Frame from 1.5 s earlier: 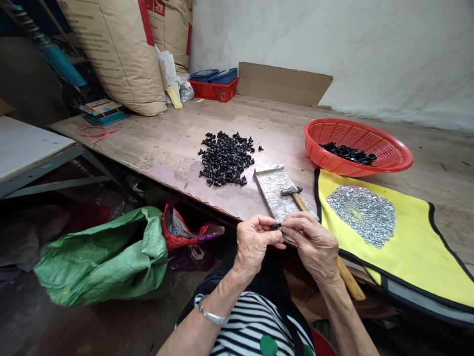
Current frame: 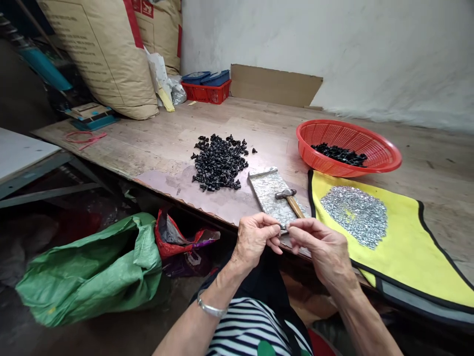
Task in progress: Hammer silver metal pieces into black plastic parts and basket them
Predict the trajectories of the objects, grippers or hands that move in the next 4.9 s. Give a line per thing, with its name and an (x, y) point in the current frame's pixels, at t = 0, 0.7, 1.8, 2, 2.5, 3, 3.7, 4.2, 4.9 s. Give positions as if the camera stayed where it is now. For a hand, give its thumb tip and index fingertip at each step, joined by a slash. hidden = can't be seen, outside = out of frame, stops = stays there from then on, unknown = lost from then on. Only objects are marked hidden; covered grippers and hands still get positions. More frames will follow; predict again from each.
wooden-handled hammer: (307, 226) (316, 247) (295, 243) (291, 240) (293, 239) (304, 247) (305, 259) stops
small black plastic part: (284, 230) (264, 207) (261, 207) (261, 206) (261, 205) (261, 205) (266, 220) (269, 223) (269, 223)
left hand: (283, 225)/(280, 226) (268, 205)/(262, 205) (262, 209)/(260, 206) (262, 209)/(260, 206) (261, 209)/(260, 206) (262, 209)/(261, 206) (266, 224)/(262, 218) (272, 227)/(267, 222) (271, 224)/(265, 219)
right hand: (292, 227)/(294, 228) (303, 227)/(306, 235) (296, 239)/(293, 226) (292, 237)/(289, 225) (291, 238)/(288, 230) (294, 235)/(297, 219) (274, 218)/(272, 217) (272, 220)/(274, 225) (268, 220)/(273, 219)

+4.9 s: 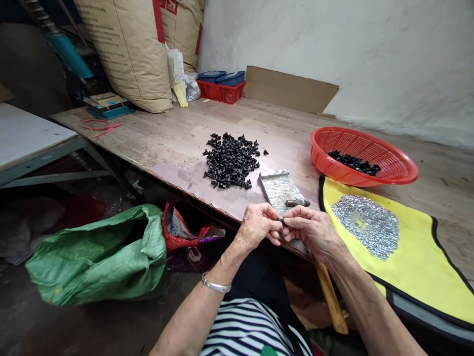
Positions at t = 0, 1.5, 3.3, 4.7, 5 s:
wooden-handled hammer: (318, 261) (305, 234) (316, 257) (318, 251) (315, 251)
small black plastic part: (282, 223) (272, 205) (276, 220) (276, 238) (269, 219)
left hand: (284, 225)/(279, 219) (274, 208)/(271, 205) (281, 225)/(273, 222) (276, 243)/(269, 238) (274, 222)/(266, 221)
right hand: (282, 219)/(286, 220) (305, 234)/(303, 236) (310, 237)/(308, 237) (284, 241)/(277, 241) (304, 230)/(310, 233)

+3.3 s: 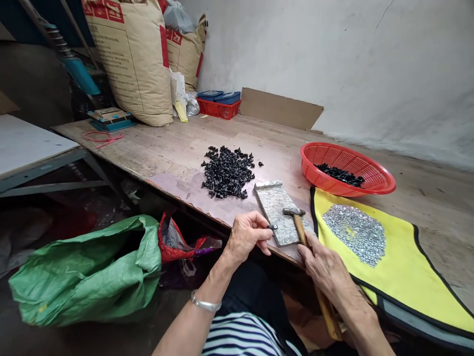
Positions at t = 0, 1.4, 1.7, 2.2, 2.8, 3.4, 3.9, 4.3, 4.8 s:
wooden-handled hammer: (311, 265) (311, 256) (310, 259) (320, 285) (303, 253) (320, 245) (306, 266) (304, 263) (310, 259)
small black plastic part: (272, 227) (272, 244) (266, 227) (270, 221) (269, 221) (269, 221) (269, 222) (268, 235) (274, 246)
left hand: (276, 232)/(269, 230) (272, 249)/(266, 246) (270, 230)/(262, 229) (273, 226)/(269, 220) (271, 224)/(268, 219) (273, 224)/(269, 221) (273, 222)/(265, 220) (268, 237)/(262, 236) (274, 249)/(268, 245)
right hand: (305, 245)/(303, 245) (280, 247)/(273, 248) (299, 238)/(305, 241) (306, 255)/(308, 257) (298, 247)/(293, 239) (308, 244)/(309, 225) (295, 242)/(295, 233) (301, 244)/(301, 251) (284, 239)/(276, 250)

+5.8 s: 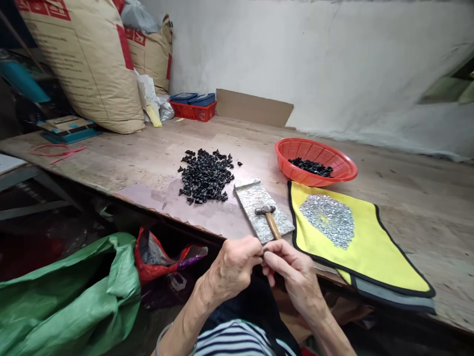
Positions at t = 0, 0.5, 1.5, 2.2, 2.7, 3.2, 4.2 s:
small black plastic part: hidden hidden (228, 196) (236, 204) (261, 226) (262, 232) (262, 237)
left hand: (259, 257)/(259, 267) (260, 270)/(260, 265) (228, 197)/(228, 200) (238, 201)/(232, 206) (263, 221)/(257, 226) (266, 234)/(263, 233) (268, 238)/(263, 234)
right hand: (264, 252)/(263, 257) (331, 160)/(333, 164) (319, 223)/(321, 229) (329, 221)/(329, 222) (270, 226)/(271, 226) (264, 228)/(263, 227) (268, 236)/(269, 235)

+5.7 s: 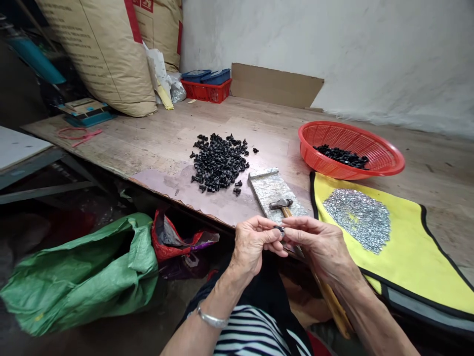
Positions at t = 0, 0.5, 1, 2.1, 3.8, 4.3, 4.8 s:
wooden-handled hammer: (310, 259) (312, 263) (308, 242) (311, 239) hidden (317, 245) (317, 245)
small black plastic part: (281, 231) (264, 215) (264, 211) (263, 211) (261, 212) (265, 245) (273, 249)
left hand: (284, 231)/(278, 228) (270, 214)/(261, 212) (270, 212)/(262, 210) (266, 215)/(261, 210) (267, 215)/(261, 213) (263, 251)/(260, 250) (275, 252)/(268, 250)
right hand: (286, 229)/(285, 222) (293, 248)/(305, 255) (298, 241)/(298, 243) (305, 241)/(302, 219) unknown

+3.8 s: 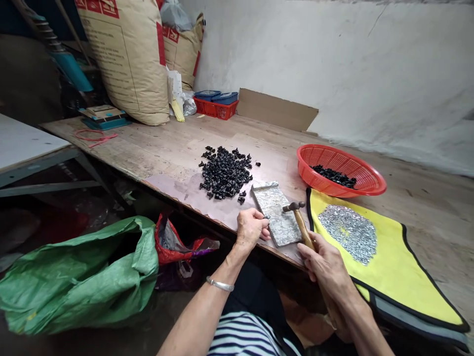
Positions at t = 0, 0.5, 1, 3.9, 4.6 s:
small black plastic part: (266, 219) (271, 246) (278, 249) hidden hidden
small black plastic part: hidden hidden hidden (265, 226) (275, 243)
left hand: (271, 222)/(265, 219) (269, 251)/(267, 250) (279, 252)/(274, 251) (266, 218)/(261, 225) (277, 243)/(275, 245)

